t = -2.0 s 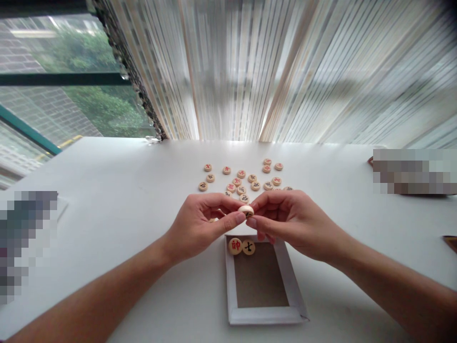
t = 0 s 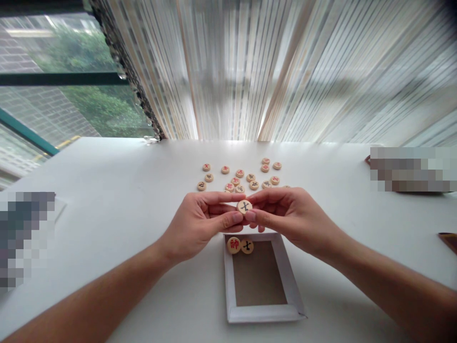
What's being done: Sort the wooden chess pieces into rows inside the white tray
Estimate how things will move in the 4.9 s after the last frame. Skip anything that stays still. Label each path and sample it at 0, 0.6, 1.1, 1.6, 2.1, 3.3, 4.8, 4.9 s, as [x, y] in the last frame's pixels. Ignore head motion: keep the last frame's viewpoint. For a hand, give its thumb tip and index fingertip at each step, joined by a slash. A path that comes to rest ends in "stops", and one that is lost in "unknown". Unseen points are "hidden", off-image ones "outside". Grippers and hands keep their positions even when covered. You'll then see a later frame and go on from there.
round wooden chess piece with black 士 character: [244, 208] [245, 214] [246, 220] [249, 221] hidden [245, 208] hidden hidden
left hand: [251, 219]/[249, 198] [247, 231]/[256, 217] [252, 235]/[253, 211] [250, 235]/[252, 212] [255, 239]/[255, 219] [248, 223]/[246, 202] [253, 235]/[260, 219] [254, 236]/[262, 219]
right hand: [240, 225]/[242, 211] [237, 237]/[249, 228] [245, 218]/[247, 227] [242, 252]/[248, 226] [240, 243]/[251, 235] [246, 223]/[244, 202] [239, 240]/[254, 235] [239, 233]/[254, 236]

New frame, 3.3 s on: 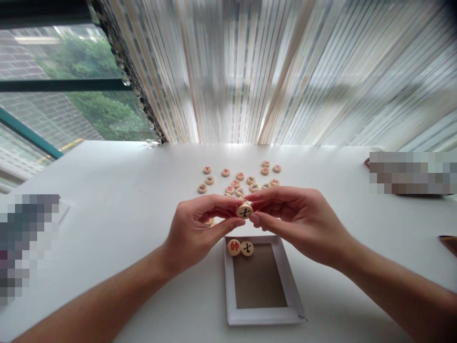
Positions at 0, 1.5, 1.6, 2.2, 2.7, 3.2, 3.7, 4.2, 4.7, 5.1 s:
round wooden chess piece with black 士 character: [244, 211] hidden hidden [248, 222] [249, 225] [249, 217] [250, 224] [252, 236] [249, 246] [249, 245]
left hand: [247, 225]/[245, 205] [252, 238]/[259, 221] [253, 238]/[261, 221] [252, 241]/[256, 215] [249, 237]/[252, 217] [253, 236]/[253, 211] [241, 223]/[247, 227] [230, 223]/[250, 226] [229, 216]/[245, 218] [229, 216]/[244, 219]
right hand: [245, 225]/[244, 204] [238, 242]/[253, 237] [238, 235]/[254, 238] [243, 233]/[251, 234] [242, 252]/[252, 232] [249, 245]/[248, 226] [248, 239]/[242, 230] [256, 242]/[252, 240] [253, 251]/[249, 250] [255, 251]/[248, 250]

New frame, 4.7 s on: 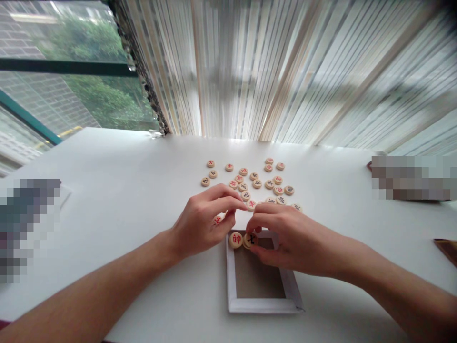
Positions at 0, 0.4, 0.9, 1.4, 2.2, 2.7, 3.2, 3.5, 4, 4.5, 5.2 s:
round wooden chess piece with red 士 character: [278, 180] [278, 180] [278, 180] [278, 180] [278, 180] [278, 180] [278, 180] [278, 180] [277, 182] [281, 186] [254, 220]
left hand: [233, 209]/[250, 211] [233, 209]/[249, 212] [233, 210]/[249, 213] [228, 199]/[241, 201] [210, 178]/[216, 179] [211, 180]/[217, 180] [214, 182]/[220, 176] [222, 190]/[231, 184] [222, 190]/[231, 186] [227, 196]/[238, 194] [256, 222]/[257, 220]
right hand: [254, 243]/[251, 243] [257, 245]/[250, 242] [254, 244]/[252, 244] [256, 234]/[257, 231] [275, 176]/[278, 187] [295, 178]/[294, 184] [285, 183]/[282, 178] [276, 178]/[278, 174] [272, 181]/[275, 180] [275, 193]/[280, 185] [253, 242]/[256, 218]

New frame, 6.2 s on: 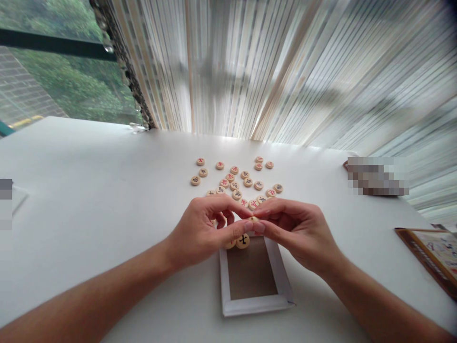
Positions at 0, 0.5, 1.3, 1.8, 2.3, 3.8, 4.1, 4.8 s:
left hand: [256, 227]/[255, 222] [255, 220]/[256, 215] [262, 229]/[260, 209] [255, 236]/[265, 225] [253, 234]/[261, 217] [257, 236]/[262, 225] [259, 235]/[259, 220] [252, 224]/[253, 207]
right hand: [252, 230]/[255, 217] [255, 224]/[253, 210] [256, 224]/[253, 209] [250, 244]/[258, 223] [259, 223]/[252, 220] [255, 231]/[243, 219] [256, 241]/[246, 215] [256, 230]/[258, 213]

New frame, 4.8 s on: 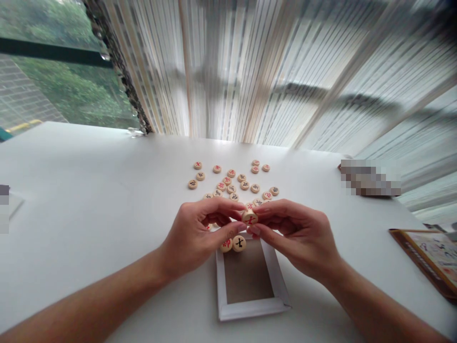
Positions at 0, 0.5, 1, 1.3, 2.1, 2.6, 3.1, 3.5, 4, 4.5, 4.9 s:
round wooden chess piece with red 士 character: [250, 217] [250, 218] [249, 219] [249, 221] [248, 219] [248, 223] [248, 221] [250, 230] [249, 226] [253, 231] [251, 231]
left hand: [247, 227]/[248, 211] [247, 228]/[249, 216] [246, 226]/[251, 215] [247, 226]/[250, 217] [251, 230]/[251, 212] [242, 225]/[246, 223] [249, 235]/[248, 216] [247, 237]/[252, 231] [250, 237]/[251, 221] [251, 239]/[253, 233] [251, 239]/[253, 227]
right hand: [251, 233]/[253, 216] [253, 227]/[252, 218] [251, 231]/[250, 215] [249, 230]/[247, 216] [250, 233]/[249, 213] [248, 231]/[244, 214] [249, 238]/[248, 214] [247, 254]/[249, 228] [250, 227]/[242, 221] [244, 253]/[244, 232] [247, 236]/[240, 227]

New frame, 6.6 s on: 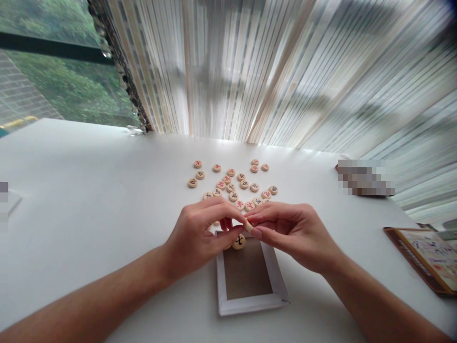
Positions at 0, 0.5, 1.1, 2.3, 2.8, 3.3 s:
round wooden chess piece with red 士 character: [248, 227] [257, 233] [255, 245] [251, 241] stops
left hand: [242, 228]/[246, 228] [231, 216]/[243, 220] [228, 212]/[240, 217] [229, 213]/[240, 219] [215, 194]/[223, 194] [179, 167]/[184, 162]
right hand: [251, 234]/[248, 222] [258, 238]/[247, 222] [260, 248]/[244, 241] [256, 244]/[248, 248] [265, 208]/[265, 215] [263, 202]/[263, 210]

